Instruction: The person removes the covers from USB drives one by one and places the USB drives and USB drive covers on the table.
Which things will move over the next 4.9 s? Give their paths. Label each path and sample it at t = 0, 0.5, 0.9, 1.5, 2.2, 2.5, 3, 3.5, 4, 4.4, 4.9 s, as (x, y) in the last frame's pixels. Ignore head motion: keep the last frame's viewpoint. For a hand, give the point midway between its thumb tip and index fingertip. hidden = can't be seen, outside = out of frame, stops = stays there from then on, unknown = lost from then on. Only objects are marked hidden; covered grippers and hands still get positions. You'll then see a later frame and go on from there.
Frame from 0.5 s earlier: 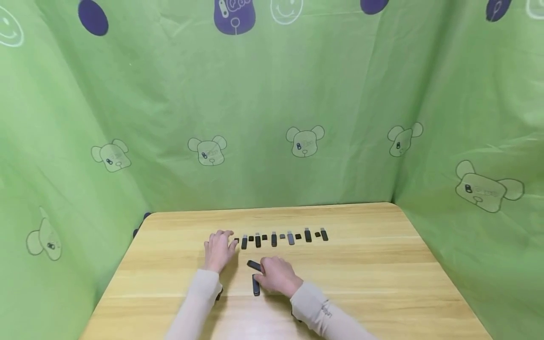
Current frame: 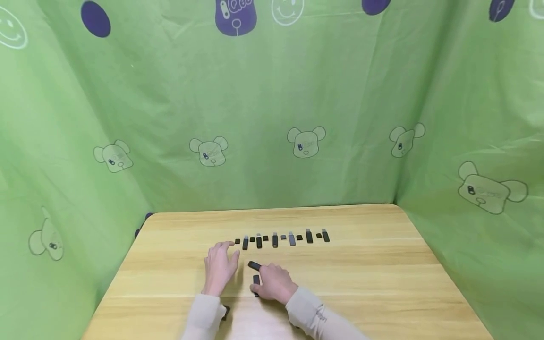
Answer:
black USB drive: (257, 285) (256, 283) (257, 283) (261, 257) (262, 251) (256, 251) (252, 256) (250, 255) (253, 253) (254, 251) (257, 250)
small black USB cap: (256, 278) (255, 277) (253, 279) (256, 251) (254, 245) (250, 245) (248, 247) (247, 247) (250, 246) (251, 244) (254, 242)
left hand: (250, 245) (256, 256) (258, 261) (260, 254) (269, 244) (266, 244) (263, 249) (261, 248) (263, 245) (265, 243) (269, 241)
right hand: (271, 283) (270, 286) (273, 286) (276, 261) (275, 252) (270, 254) (267, 265) (266, 264) (269, 262) (271, 258) (274, 258)

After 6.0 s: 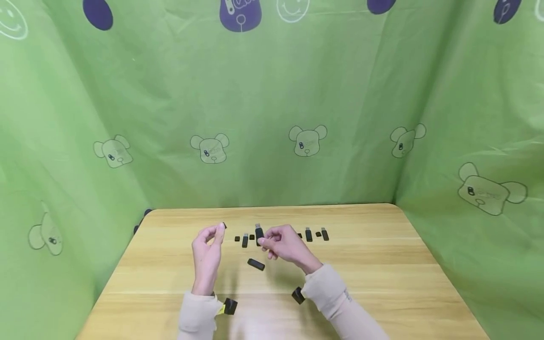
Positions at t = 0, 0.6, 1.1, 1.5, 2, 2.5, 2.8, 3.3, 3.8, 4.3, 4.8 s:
black USB drive: (259, 234) (245, 220) (242, 221) (236, 226) (230, 237) stops
right hand: (274, 242) (258, 229) (255, 228) (248, 234) (242, 243) (244, 247) (245, 248) (244, 247) (243, 246) (242, 243) (246, 227)

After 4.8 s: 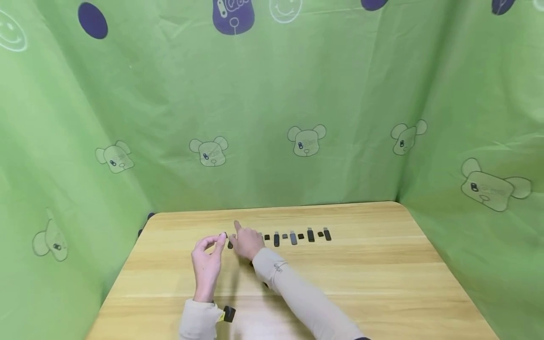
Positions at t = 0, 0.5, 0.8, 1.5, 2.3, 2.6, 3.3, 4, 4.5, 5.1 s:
left hand: (237, 236) (231, 230) (229, 229) (234, 232) (238, 238) (238, 239) (235, 235) (238, 238) (243, 252) (253, 263)
right hand: (246, 228) (252, 218) (253, 223) (271, 251) (288, 266) (291, 267) (297, 261) (292, 246) (283, 247) (274, 260)

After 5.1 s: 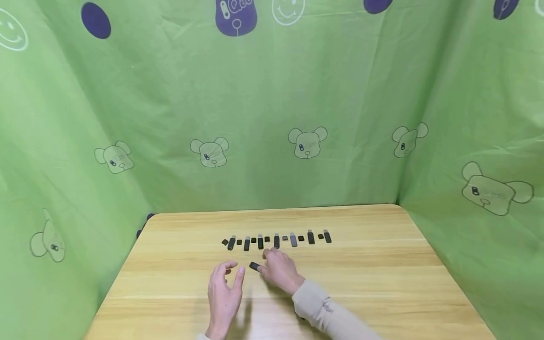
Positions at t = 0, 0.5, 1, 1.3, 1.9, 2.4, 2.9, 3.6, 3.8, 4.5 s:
black USB drive: (256, 266) (257, 267) (256, 267) (256, 263) (251, 248) (254, 251) (252, 251) (251, 252) (251, 252) (248, 266)
small black USB cap: (264, 270) (264, 270) (262, 270) (262, 265) (259, 253) (261, 254) (259, 252) (251, 243) (249, 243) (245, 258)
left hand: (254, 265) (256, 267) (258, 267) (259, 265) (259, 250) (263, 246) (259, 247) (274, 260) (267, 255) (259, 254)
right hand: (274, 262) (274, 268) (276, 268) (276, 265) (270, 253) (272, 254) (268, 254) (264, 246) (263, 248) (259, 264)

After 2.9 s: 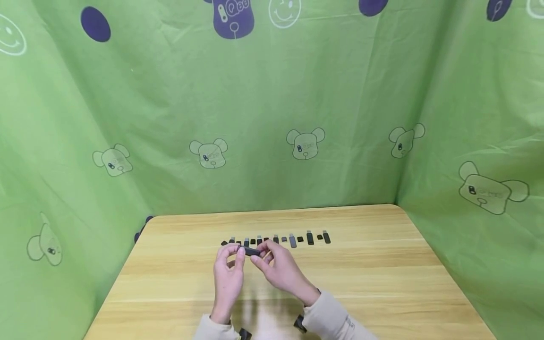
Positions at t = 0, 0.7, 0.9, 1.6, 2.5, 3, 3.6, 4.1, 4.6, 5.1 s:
black USB drive: (250, 251) (250, 252) (250, 252) (247, 266) (246, 276) (257, 256) (230, 231) (221, 227) (217, 234) (215, 245)
small black USB cap: (258, 253) (250, 244) (248, 244) (244, 259) (214, 249) (199, 244) (198, 246) (196, 249) (195, 253) (199, 254)
left hand: (258, 248) (272, 261) (265, 256) (258, 255) unknown
right hand: (267, 255) (263, 247) (262, 249) (258, 265) (265, 276) (272, 258) (247, 238) (235, 234) (230, 240) (231, 248)

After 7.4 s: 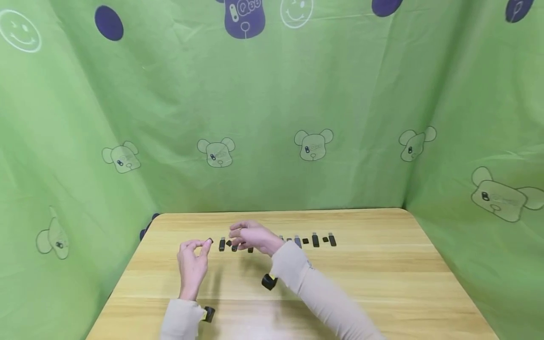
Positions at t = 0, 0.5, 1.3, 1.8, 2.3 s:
right hand: (244, 232) (264, 245) (289, 261) (304, 268) (308, 268)

